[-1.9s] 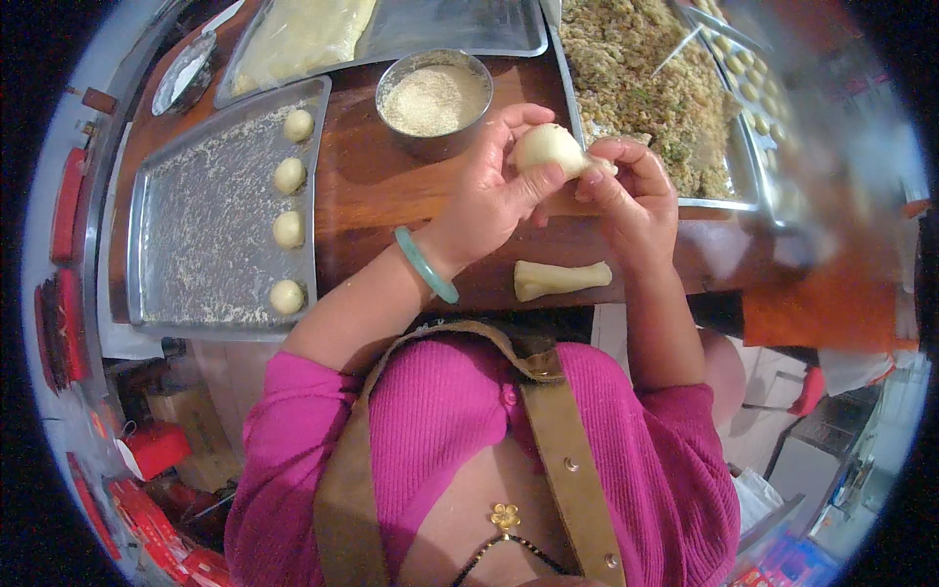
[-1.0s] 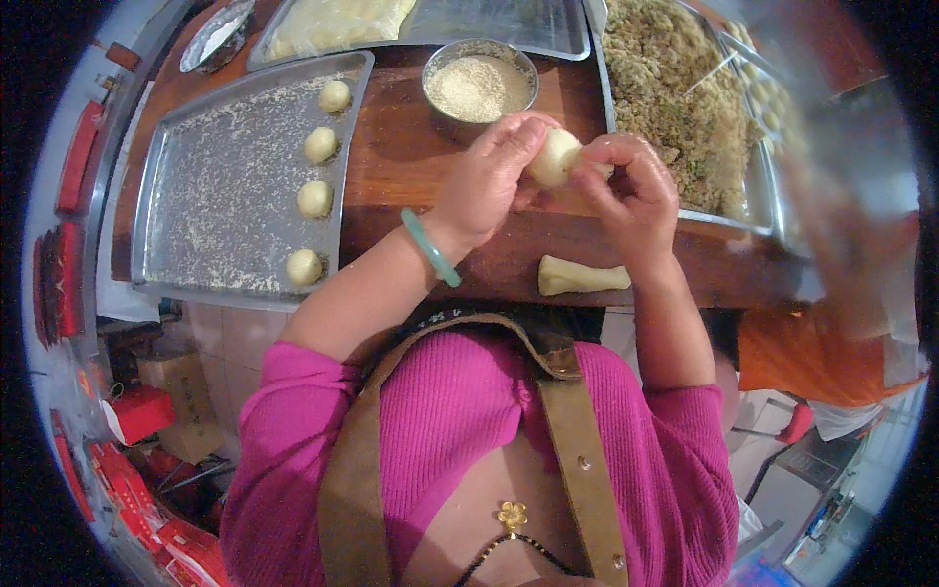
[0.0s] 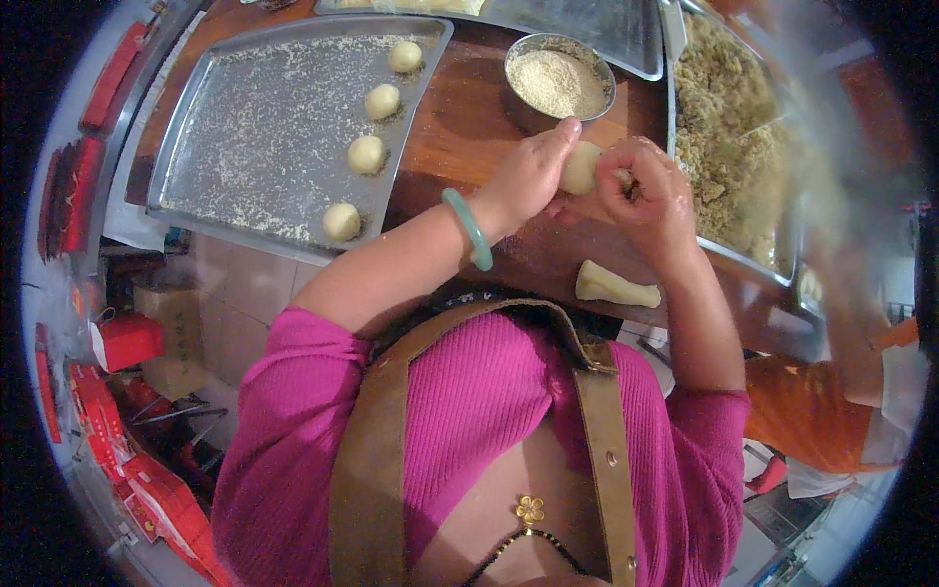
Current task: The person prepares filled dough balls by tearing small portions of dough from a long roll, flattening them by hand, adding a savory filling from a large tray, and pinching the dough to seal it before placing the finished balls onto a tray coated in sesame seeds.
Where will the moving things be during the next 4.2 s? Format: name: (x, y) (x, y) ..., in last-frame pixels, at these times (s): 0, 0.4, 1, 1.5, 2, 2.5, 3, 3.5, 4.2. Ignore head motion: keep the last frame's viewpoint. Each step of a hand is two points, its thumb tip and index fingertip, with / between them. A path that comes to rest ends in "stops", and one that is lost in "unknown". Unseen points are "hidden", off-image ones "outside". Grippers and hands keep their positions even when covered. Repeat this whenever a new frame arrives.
round filled dough ball: (580, 167) (516, 165) (287, 212) stops
length of pale dough: (615, 288) (615, 288) (615, 288) (610, 286) (664, 265) (683, 245) (629, 257) stops
pale dough portion: hidden hidden hidden hidden hidden (631, 275) (640, 217) (565, 191) (532, 213)
small dough scrap: (624, 181) (607, 187) (588, 195) (588, 195) (588, 195) (588, 195) (588, 195) (588, 195) hidden
left hand: (572, 127)/(591, 156) (497, 118)/(538, 151) (289, 214)/(286, 185) (578, 263)/(589, 242) (649, 281)/(661, 269) (650, 277)/(641, 286) (623, 224)/(633, 188) (569, 193)/(579, 177) (518, 193)/(515, 194)
right hand: (605, 176)/(610, 167) (595, 200)/(592, 183) (637, 217)/(638, 206) (636, 308)/(649, 276) (652, 271)/(646, 233) (656, 233)/(668, 231) (641, 238)/(659, 213) (630, 210)/(635, 189) (541, 206)/(542, 197)

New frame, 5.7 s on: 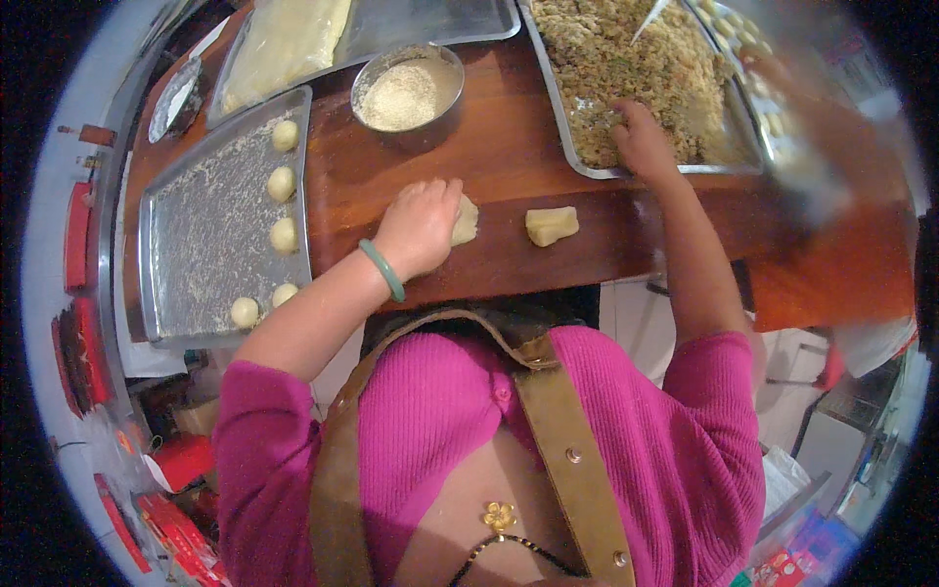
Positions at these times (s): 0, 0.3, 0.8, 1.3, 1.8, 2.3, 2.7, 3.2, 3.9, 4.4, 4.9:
pale dough portion: (462, 220) (460, 203) (502, 205) (516, 151) (523, 179) (547, 153) (572, 90) (573, 91) (575, 93) (564, 104) (588, 121)
portion of savory filling: hidden hidden hidden hidden hidden (617, 111) (592, 93) hidden hidden (564, 104) hidden
left hand: (455, 215)/(448, 202) (447, 205)/(441, 189) (505, 182)/(517, 172) (406, 64)/(529, 69) (503, 109)/(571, 143) (533, 92)/(585, 122) (569, 51)/(592, 63) (597, 55)/(608, 67) (571, 54)/(572, 59) (549, 59)/(571, 71) (591, 77)/(598, 82)
right hand: (608, 122)/(617, 100) (582, 158)/(591, 138) (607, 94)/(613, 94) (628, 77)/(621, 80) (636, 73)/(628, 79) (614, 82)/(609, 87) (596, 109)/(602, 79) (600, 98)/(607, 83) (587, 104)/(593, 91) (616, 101)/(643, 61) (594, 113)/(602, 71)

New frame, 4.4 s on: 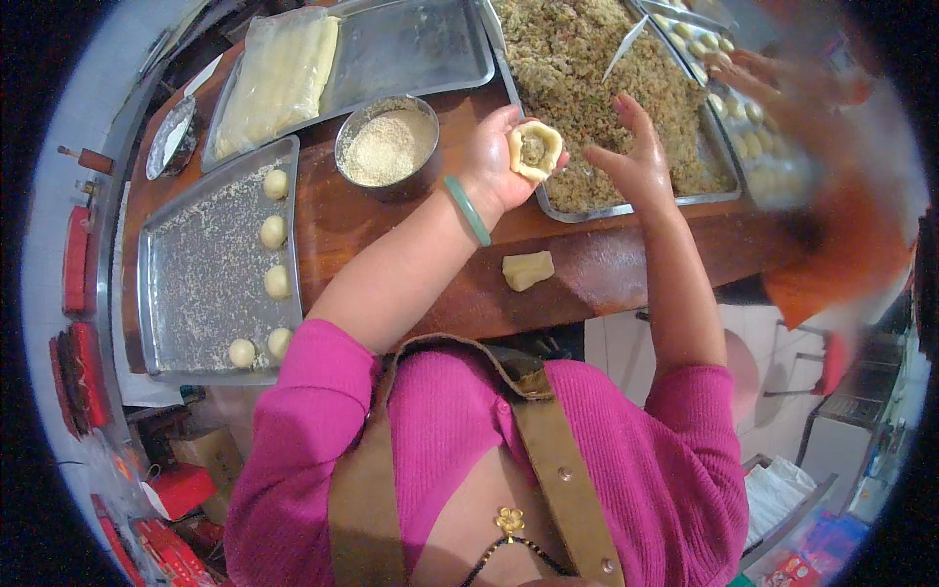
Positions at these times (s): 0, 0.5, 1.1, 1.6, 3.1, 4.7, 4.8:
pale dough portion: (534, 150) (558, 165) (605, 142) hidden (528, 208) (535, 221) (527, 213)
left hand: (518, 105)/(540, 116) (560, 121)/(567, 125) (601, 99)/(610, 111) (543, 126)/(579, 151) (536, 229)/(535, 169) (564, 249)/(545, 188) (565, 252)/(539, 175)
right hand: (586, 142)/(611, 99) (563, 157)/(571, 113) (628, 140)/(618, 130) (549, 164)/(565, 123) (558, 189)/(522, 185) (596, 206)/(517, 187) (564, 188)/(532, 160)

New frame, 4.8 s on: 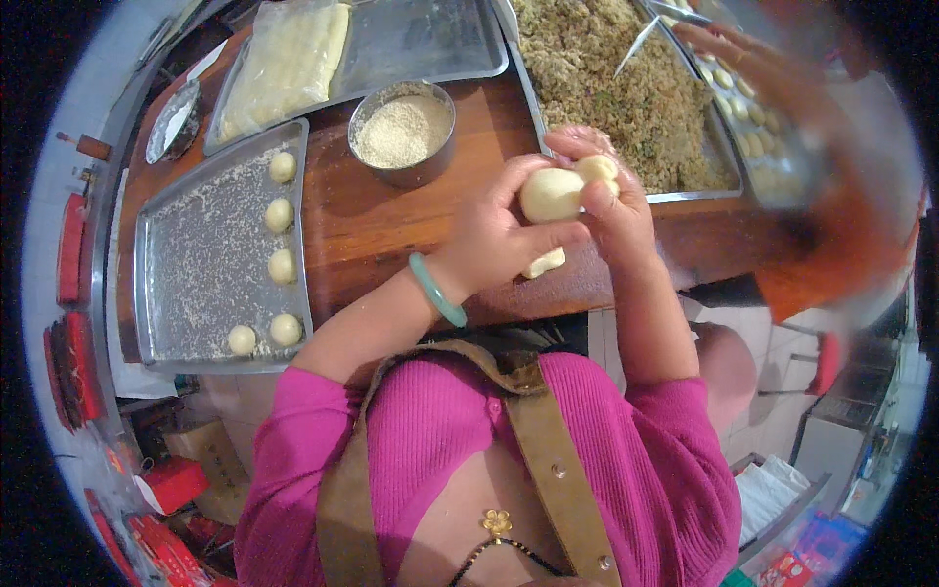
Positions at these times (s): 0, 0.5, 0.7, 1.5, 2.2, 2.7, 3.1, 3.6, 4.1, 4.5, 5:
length of pale dough: (544, 263) (544, 263) (544, 263) (544, 263) (544, 263) (544, 263) (544, 263) (544, 263) (535, 254) (509, 247) (497, 245)
pale dough portion: (552, 197) (512, 186) (499, 198) (459, 202) (445, 195) (445, 229) (361, 255) (253, 274) (243, 283) stops
small dough scrap: hidden hidden hidden (509, 196) (496, 191) (477, 217) (465, 234) stops
left hand: (589, 236)/(562, 161) (505, 161)/(522, 141) (489, 173)/(511, 159) (434, 160)/(479, 165) (405, 164)/(455, 171) (449, 181)/(470, 213) (343, 227)/(383, 229) (262, 282)/(249, 260) (448, 256)/(451, 218) (514, 269)/(502, 240) (495, 265)/(496, 238)
right hand: (591, 172)/(558, 146) (554, 184)/(552, 157) (532, 195)/(536, 176) (493, 204)/(502, 186) (482, 203)/(491, 184) (473, 223)/(461, 204) (481, 234)/(462, 218) (560, 242)/(552, 222) (555, 270)/(551, 242) (525, 261)/(527, 233) (518, 256)/(521, 230)

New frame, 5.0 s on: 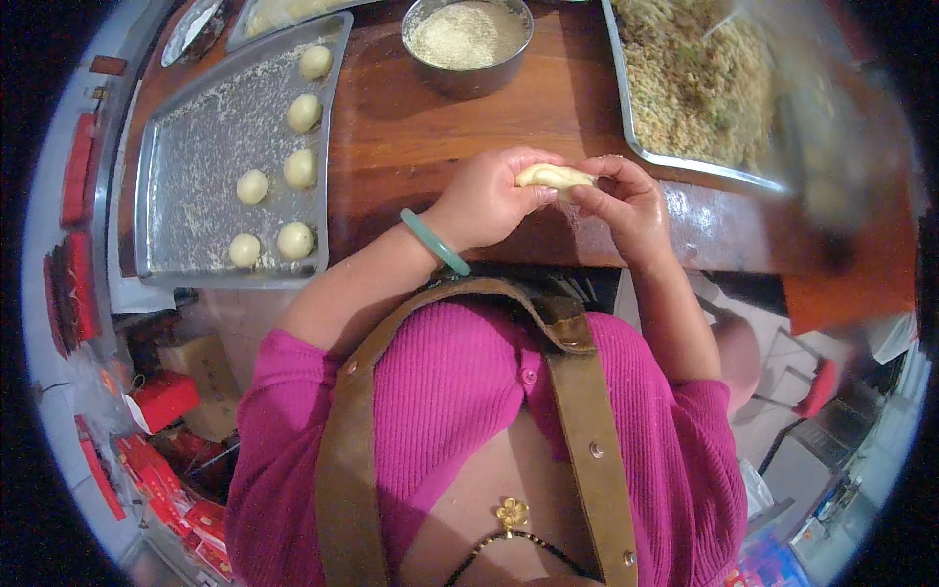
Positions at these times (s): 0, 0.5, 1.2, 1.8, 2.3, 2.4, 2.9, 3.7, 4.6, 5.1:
length of pale dough: (555, 178) (567, 189) (553, 207) (528, 230) (490, 219) (478, 187) (494, 182) (480, 189) hidden hidden
ragged dough scraps: hidden hidden hidden hidden (602, 185) (606, 191) (571, 166) hidden (598, 171) (599, 168)
left hand: (552, 198)/(556, 170) (552, 170)/(577, 165) (561, 191)/(576, 188) (550, 217)/(557, 221) (516, 199)/(522, 211) (494, 178)/(510, 172) (487, 193)/(484, 162) (472, 198)/(475, 166) (544, 220)/(548, 142) (560, 216)/(581, 143)
right hand: (576, 195)/(583, 167) (551, 207)/(546, 146) (540, 230)/(532, 177) (530, 239)/(534, 196) (585, 190)/(590, 181) (599, 194)/(602, 182) (577, 169)/(577, 156) (495, 179)/(495, 169) (626, 190)/(628, 184) (615, 87)/(632, 59)

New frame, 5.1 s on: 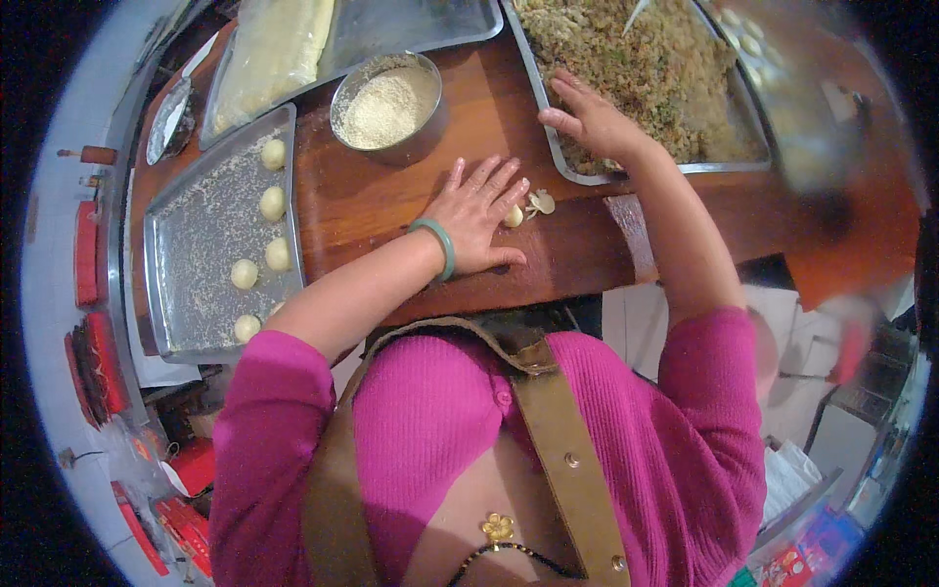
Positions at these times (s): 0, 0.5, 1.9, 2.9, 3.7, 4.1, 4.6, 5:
length of pale dough: hidden (464, 231) (534, 181) (560, 99) (567, 107) (581, 103) (586, 98) (565, 103)
portion of savory filling: hidden hidden (640, 95) (625, 98) (583, 98) hidden hidden hidden
left hand: (518, 255)/(524, 179) (482, 248)/(462, 187) (525, 168)/(543, 154) (540, 63)/(565, 67) (562, 56)/(588, 67) (586, 54)/(603, 64) (588, 51)/(592, 56) (556, 59)/(578, 75)
right hand: (543, 115)/(560, 79) (544, 168)/(572, 143) (660, 80)/(645, 78) (618, 118)/(626, 88) (584, 119)/(592, 86) (584, 114)/(591, 88) (590, 102)/(594, 80) (580, 105)/(580, 88)

